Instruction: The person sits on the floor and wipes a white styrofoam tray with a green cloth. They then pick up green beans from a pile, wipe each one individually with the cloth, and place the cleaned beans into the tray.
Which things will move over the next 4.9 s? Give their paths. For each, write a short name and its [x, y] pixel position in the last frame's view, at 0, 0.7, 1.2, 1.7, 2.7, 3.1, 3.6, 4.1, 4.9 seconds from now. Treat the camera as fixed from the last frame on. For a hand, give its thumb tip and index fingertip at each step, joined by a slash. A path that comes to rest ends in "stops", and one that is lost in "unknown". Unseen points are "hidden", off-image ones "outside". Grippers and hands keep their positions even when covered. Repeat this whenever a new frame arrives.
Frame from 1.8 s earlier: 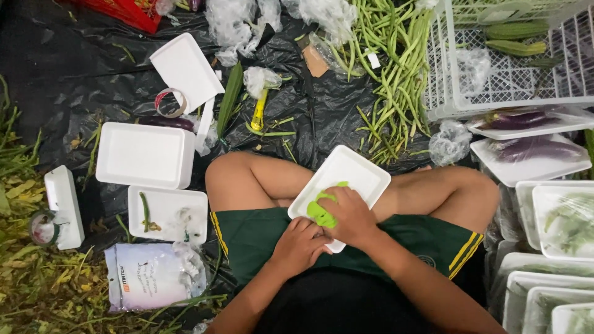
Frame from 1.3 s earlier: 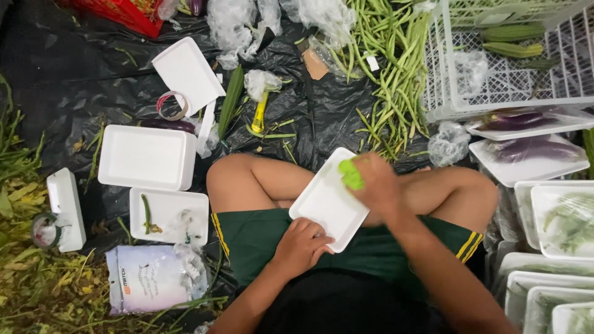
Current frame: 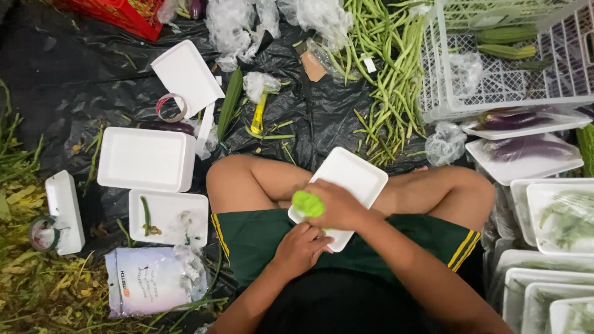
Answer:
white styrofoam tray: [338, 199] [337, 200] [339, 198] [338, 196] [346, 192] [346, 194] [343, 186] [355, 198] [345, 189]
green cloth: [308, 204] [332, 182] [350, 194] [315, 198] [352, 197] [352, 194] [305, 202] [327, 242] [315, 230]
left hand: [327, 245]/[333, 239] [328, 247]/[331, 239] [329, 246]/[332, 239] [329, 243]/[319, 238] [309, 214]/[294, 199] [294, 205]/[295, 192] [287, 199]/[301, 194] [303, 202]/[315, 201] [302, 205]/[309, 199]
right hand: [312, 221]/[302, 192] [331, 196]/[329, 175] [351, 202]/[349, 174] [317, 207]/[313, 187] [344, 194]/[344, 178] [347, 188]/[348, 175] [298, 212]/[306, 189] [325, 244]/[320, 223] [311, 234]/[316, 217]

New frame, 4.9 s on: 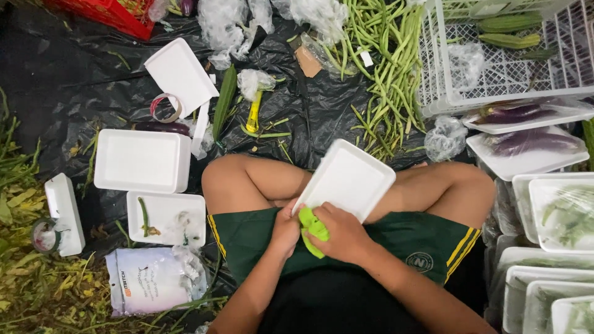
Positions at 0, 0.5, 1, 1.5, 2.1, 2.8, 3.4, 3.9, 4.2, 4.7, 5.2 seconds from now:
green cloth: [313, 230] [348, 200] [334, 240] [331, 200] [342, 167] [337, 154] [324, 187] [325, 217] [327, 209] [343, 191] [332, 217]
right hand: [308, 234]/[313, 217] [344, 202]/[353, 181] [325, 240]/[329, 214] [325, 210]/[335, 182] [334, 174]/[350, 152] [331, 170]/[344, 143] [326, 205]/[327, 175] [331, 232]/[328, 202] [323, 221]/[333, 193] [337, 204]/[351, 175] [328, 232]/[338, 204]

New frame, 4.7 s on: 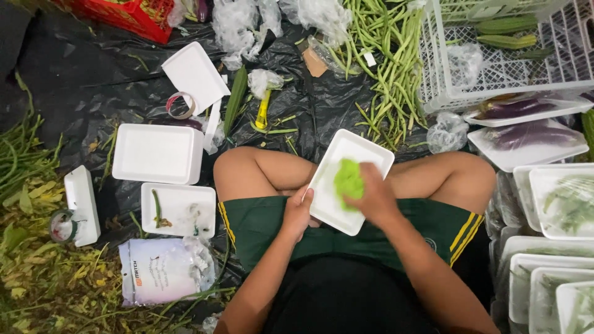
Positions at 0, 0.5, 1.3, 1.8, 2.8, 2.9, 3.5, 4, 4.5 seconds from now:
green cloth: [348, 183] [338, 209] [342, 208] [319, 206] [324, 155] [328, 145] [352, 164] [333, 157] [329, 131]
right hand: [343, 196]/[356, 168] [334, 223]/[344, 196] [338, 222]/[348, 198] [321, 225]/[320, 198] [329, 171]/[327, 145] [334, 158]/[329, 136] [345, 185]/[366, 142] [335, 175]/[338, 145] [339, 130]/[329, 127]

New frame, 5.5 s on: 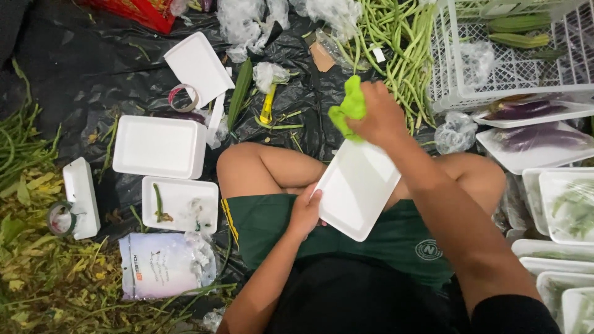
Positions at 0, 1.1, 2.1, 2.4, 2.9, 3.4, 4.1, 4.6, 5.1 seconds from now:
white styrofoam tray: [357, 187] [359, 183] [358, 184] [359, 183] [357, 180] [358, 180] [322, 97] [331, 108] [343, 110]
green cloth: [349, 109] [349, 207] [396, 265] [381, 251] [357, 161] [362, 176] [445, 134] stops
left hand: [319, 189]/[323, 184] [316, 188]/[322, 180] [315, 189]/[320, 180] [316, 190]/[320, 181] [315, 186]/[320, 178] [315, 186]/[321, 177] [300, 120]/[296, 105] [314, 128]/[305, 118] [327, 126]/[311, 111]
right hand: [347, 122]/[361, 90] [352, 218]/[350, 186] [375, 283]/[404, 247] [367, 266]/[392, 233] [351, 173]/[369, 148] [362, 192]/[372, 159] [427, 140]/[463, 127] stops

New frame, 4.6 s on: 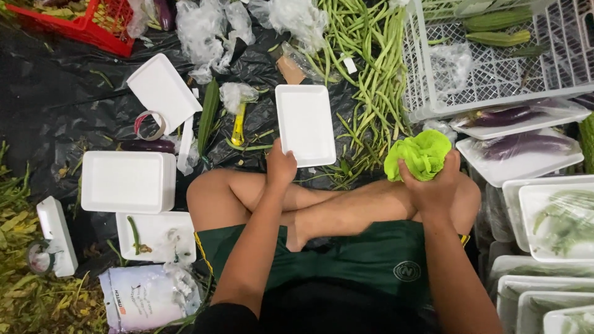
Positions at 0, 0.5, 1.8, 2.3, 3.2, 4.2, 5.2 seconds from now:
green bean: hidden hidden hidden [307, 167] [285, 202] [297, 216] [301, 213]
left hand: [288, 148]/[280, 138] [297, 149]/[281, 134] [369, 117]/[368, 117] [298, 146]/[298, 143] [279, 189]/[274, 177] [296, 202]/[293, 190] [294, 198]/[292, 196]

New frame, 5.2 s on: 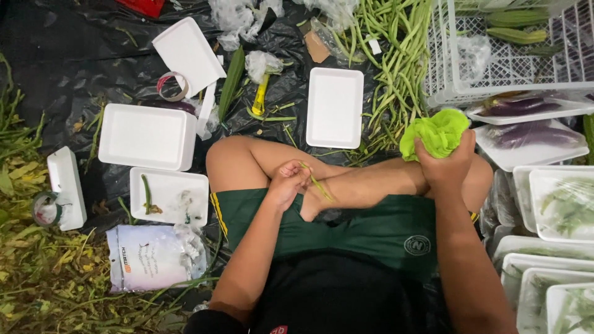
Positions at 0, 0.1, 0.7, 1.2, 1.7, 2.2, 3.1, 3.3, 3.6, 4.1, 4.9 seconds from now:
green cloth: [434, 135] [440, 137] [437, 142] [426, 140] [415, 145] [335, 169] [322, 213] [350, 183] [335, 175] [329, 218] [322, 201]
left hand: [312, 168]/[309, 166] [312, 170]/[310, 166] [316, 166]/[316, 164] [308, 160]/[309, 161] [310, 156]/[316, 155] [317, 165]/[323, 161] [324, 162]/[326, 162] [320, 161]/[324, 160] [319, 162]/[322, 160] [318, 159]/[325, 157] [321, 163]/[327, 164]
right hand: [415, 138]/[449, 132] [422, 142]/[456, 130] [417, 144]/[454, 135] [405, 143]/[440, 134] [397, 154]/[431, 138] [329, 179]/[347, 154] [325, 229]/[319, 195] [356, 180]/[354, 180] [326, 182]/[339, 163] [323, 223]/[318, 208] [316, 204]/[325, 191]

